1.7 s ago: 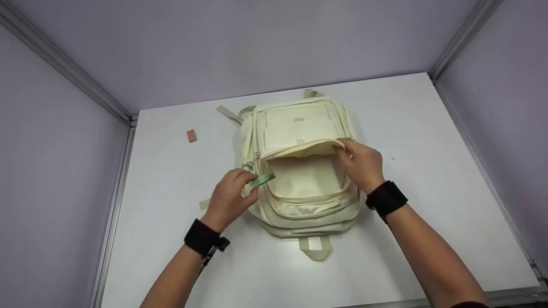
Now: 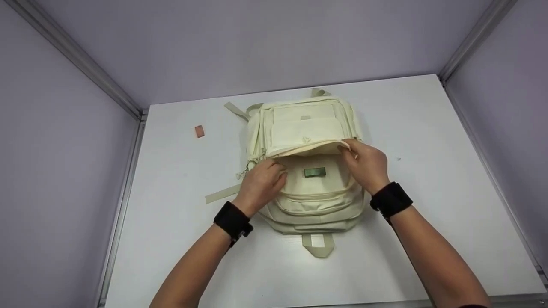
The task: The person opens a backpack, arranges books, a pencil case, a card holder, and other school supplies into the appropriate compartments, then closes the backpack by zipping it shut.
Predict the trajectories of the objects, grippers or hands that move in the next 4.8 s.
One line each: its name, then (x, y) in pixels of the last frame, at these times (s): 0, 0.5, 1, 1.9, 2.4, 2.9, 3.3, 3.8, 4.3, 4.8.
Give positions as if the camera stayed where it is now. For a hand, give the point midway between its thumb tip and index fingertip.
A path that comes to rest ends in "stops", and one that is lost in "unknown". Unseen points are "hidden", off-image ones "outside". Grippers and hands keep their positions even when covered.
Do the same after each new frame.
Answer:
pink eraser: (200, 131) (200, 131) (200, 131) (200, 127) (205, 139) (212, 166) (213, 174) (214, 174) (218, 174) (291, 190)
left hand: (285, 168) (218, 150) (208, 148) (210, 136) (216, 150) (221, 178) (221, 181) (214, 175) (221, 175) (290, 188)

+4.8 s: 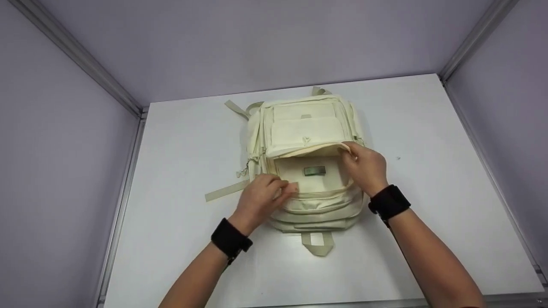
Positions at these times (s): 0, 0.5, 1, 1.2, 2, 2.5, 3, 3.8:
pink eraser: (291, 188) (316, 181) (316, 175) (316, 175) hidden hidden hidden hidden
left hand: (290, 187) (312, 182) (312, 176) (314, 176) (303, 177) (305, 187) (305, 190) unknown
right hand: (340, 147) (339, 148) (339, 148) (339, 149) (335, 170) (328, 184) (318, 186) unknown

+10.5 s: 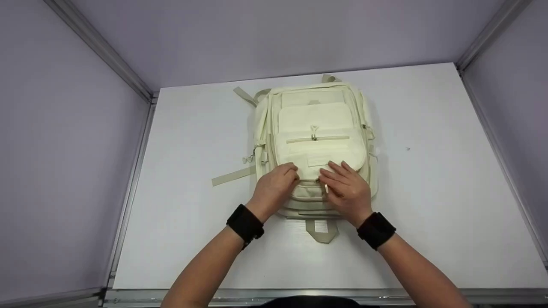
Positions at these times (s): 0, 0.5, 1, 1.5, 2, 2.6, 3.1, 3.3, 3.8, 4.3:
left hand: (298, 177) (297, 177) (322, 173) (330, 174) (327, 172) (330, 171) (352, 168) stops
right hand: (324, 177) (343, 174) (342, 174) (343, 174) (358, 172) (367, 165) (368, 167) (368, 166) (370, 154) unknown

